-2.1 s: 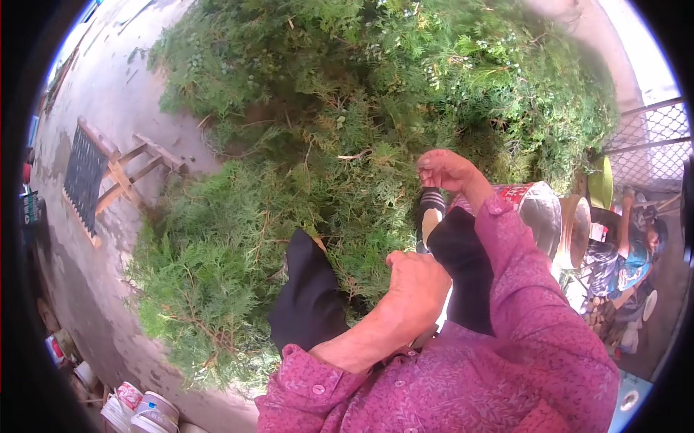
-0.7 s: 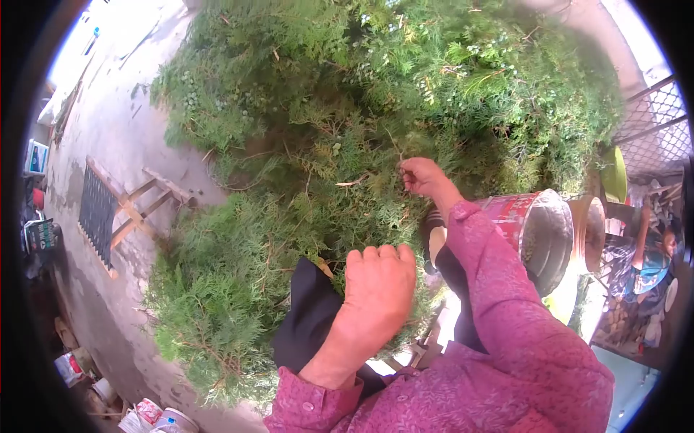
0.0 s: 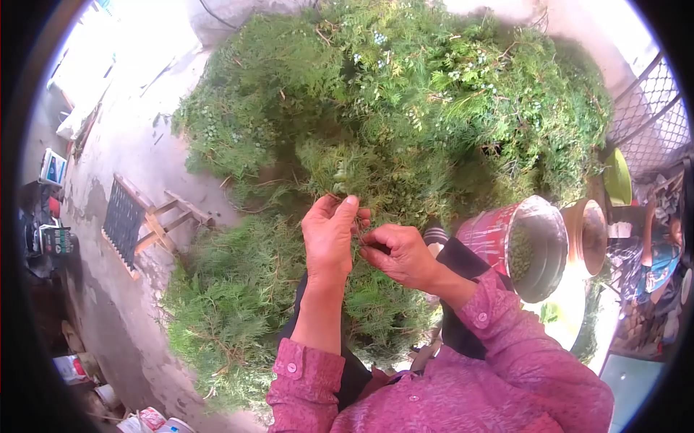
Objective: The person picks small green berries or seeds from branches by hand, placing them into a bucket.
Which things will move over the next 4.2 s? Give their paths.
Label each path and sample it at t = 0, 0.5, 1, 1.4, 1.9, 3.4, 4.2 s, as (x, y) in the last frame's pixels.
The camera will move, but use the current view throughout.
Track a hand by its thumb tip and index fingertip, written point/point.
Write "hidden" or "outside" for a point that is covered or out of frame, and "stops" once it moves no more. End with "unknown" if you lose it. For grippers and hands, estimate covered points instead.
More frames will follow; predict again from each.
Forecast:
bunch of green cypress sprigs: (342, 179) (356, 156) (385, 156) (378, 157) (379, 157) (389, 160) (388, 160)
left hand: (353, 198)/(352, 195) (366, 191)/(353, 179) (396, 196)/(383, 180) (390, 199)/(377, 184) (388, 199)/(375, 186) (397, 206)/(385, 184) (397, 206)/(387, 182)
right hand: (366, 253)/(366, 243) (423, 163)/(419, 156) (397, 189)/(402, 177) (396, 186)/(399, 179) (417, 159)/(411, 157) (397, 197)/(395, 200) (396, 197)/(400, 203)

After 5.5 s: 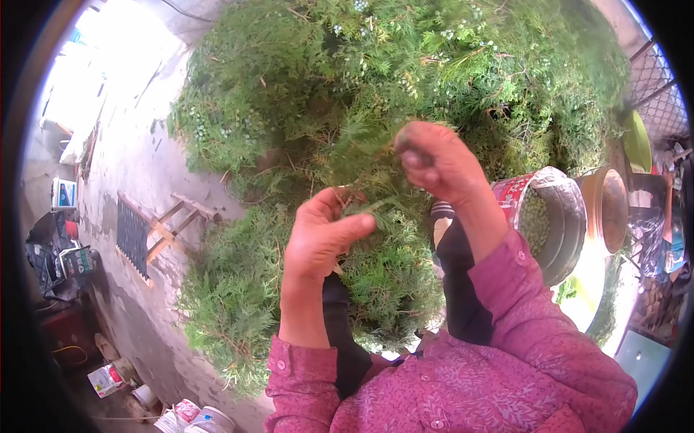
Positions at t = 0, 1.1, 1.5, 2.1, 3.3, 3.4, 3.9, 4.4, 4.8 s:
bunch of green cypress sprigs: (358, 160) (316, 154) (292, 154) (286, 154) (298, 153) (298, 153) (292, 151) (311, 150) (345, 170)
handful of green berries: hidden hidden (376, 194) hidden (364, 198) (365, 200) (389, 175) (371, 171) hidden
left hand: (369, 216)/(361, 196) (305, 178)/(318, 185) (272, 182)/(289, 178) (262, 185)/(278, 180) (276, 182)/(295, 179) (275, 183)/(295, 179) (266, 188)/(283, 188) (279, 184)/(303, 187) (323, 208)/(336, 226)
right hand: (403, 142)/(398, 155) (352, 184)/(350, 181) (361, 182)/(352, 179) (351, 191)/(355, 185) (341, 220)/(335, 209) (342, 217)/(337, 212) (377, 149)/(363, 162) (352, 177)/(347, 172) (473, 126)/(473, 132)

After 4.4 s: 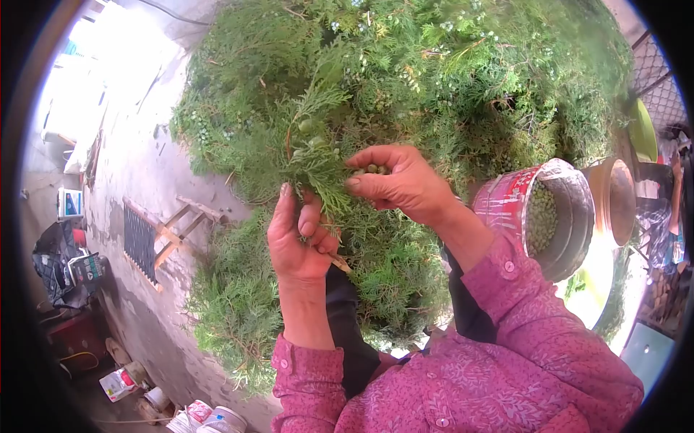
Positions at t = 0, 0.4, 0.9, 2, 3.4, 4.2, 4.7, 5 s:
bunch of green cypress sprigs: (310, 152) (344, 171) (412, 351) (397, 407) outside (397, 421) (383, 413) (398, 410)
left hand: (279, 187)/(303, 190) (323, 211)/(338, 228) (397, 391)/(401, 380) (398, 425)/(393, 409) outside/(422, 427) outside/(387, 422) (368, 432)/(370, 425) (393, 423)/(384, 415)
right hand: (352, 178)/(348, 172) (475, 120)/(475, 126) (570, 269)/(565, 257) outside/(442, 426) (481, 417)/(480, 413) outside/(408, 411) (478, 381)/(469, 377) outside/(450, 426)

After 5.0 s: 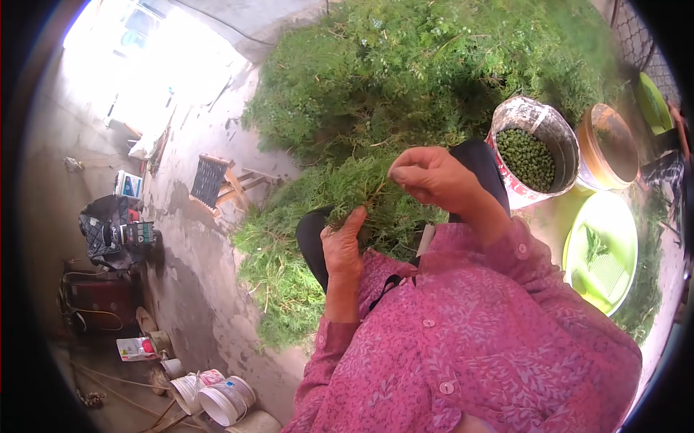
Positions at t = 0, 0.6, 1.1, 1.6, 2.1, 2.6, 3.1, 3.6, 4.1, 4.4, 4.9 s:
bunch of green cypress sprigs: (363, 193) (371, 196) (377, 200) (363, 206) (266, 215) hidden hidden hidden hidden hidden hidden
forked woody cypress branch: hidden hidden hidden hidden hidden hidden hidden hidden (366, 93) (361, 91) (340, 89)
left hand: (360, 212)/(355, 205) (381, 224)/(377, 222) (374, 223)/(368, 218) (359, 233)/(350, 223) (264, 241)/(249, 234) (318, 174)/(302, 162) (358, 139)/(353, 131) (347, 128)/(342, 119) (350, 131)/(342, 123) (352, 126)/(344, 118) (349, 95)/(330, 96)
right hand: (399, 178)/(392, 179) (377, 208)/(371, 196) (389, 204)/(385, 188) (483, 106)/(483, 102) (516, 149)/(520, 146) (450, 97)/(455, 95) (406, 133)/(413, 129) (408, 137)/(412, 139) (392, 72)/(392, 80) (387, 70)/(387, 79) (359, 68)/(357, 79)

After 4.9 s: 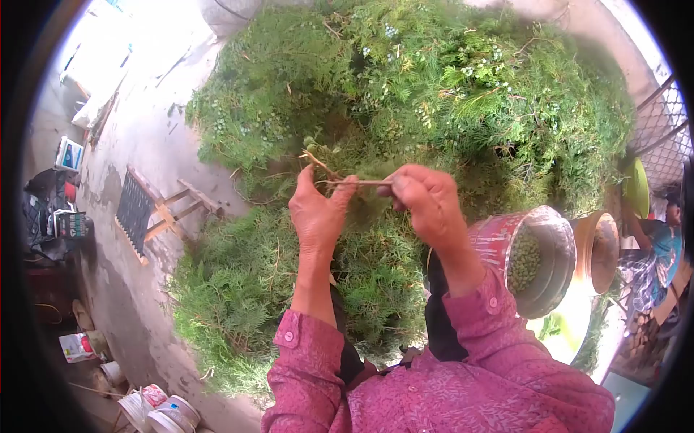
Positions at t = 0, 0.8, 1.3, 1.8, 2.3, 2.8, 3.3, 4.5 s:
forked woody cypress branch: (342, 184) (355, 178) (335, 187) (336, 201) (353, 206) (342, 205) (334, 206) (345, 206)
left hand: (350, 182)/(315, 169) (352, 170)/(340, 159) (291, 161)/(291, 159) (304, 163)/(302, 160) (329, 165)/(319, 162) (312, 163)/(300, 166) (304, 164)/(293, 169) (323, 165)/(311, 168)
right hand: (402, 179)/(387, 194) (378, 185)/(390, 157) (381, 192)/(380, 185) (408, 165)/(401, 163) (382, 193)/(379, 171) (385, 200)/(390, 208) (433, 181)/(426, 201) (365, 205)/(359, 186)

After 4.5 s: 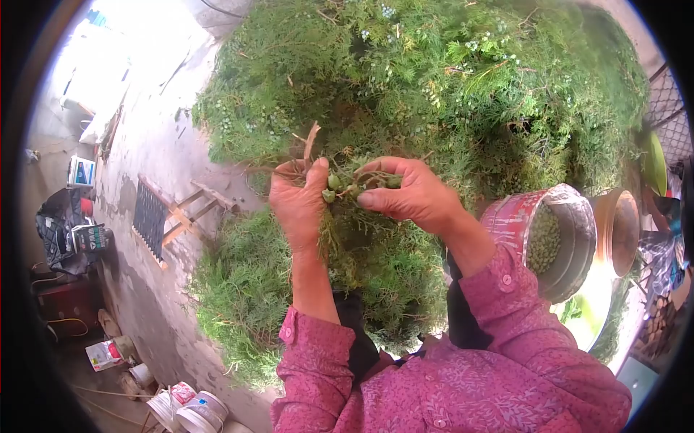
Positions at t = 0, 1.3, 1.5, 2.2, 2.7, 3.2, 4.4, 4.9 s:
forked woody cypress branch: (345, 200) (357, 198) (357, 202) (319, 213) (299, 223) (311, 198) (346, 191) (335, 199)
left hand: (320, 159)/(308, 162) (353, 162)/(336, 165) (351, 164)/(336, 166) (252, 170)/(263, 175) (239, 184)/(254, 179) (271, 159)/(277, 161) (279, 159)/(290, 151) (269, 160)/(288, 153)
right hand: (363, 199)/(358, 178) (368, 209)/(374, 189) (368, 202)/(378, 184) (557, 164)/(554, 159) (451, 220)/(454, 209) (339, 214)/(342, 186) (400, 155)/(399, 148) (376, 183)/(383, 177)

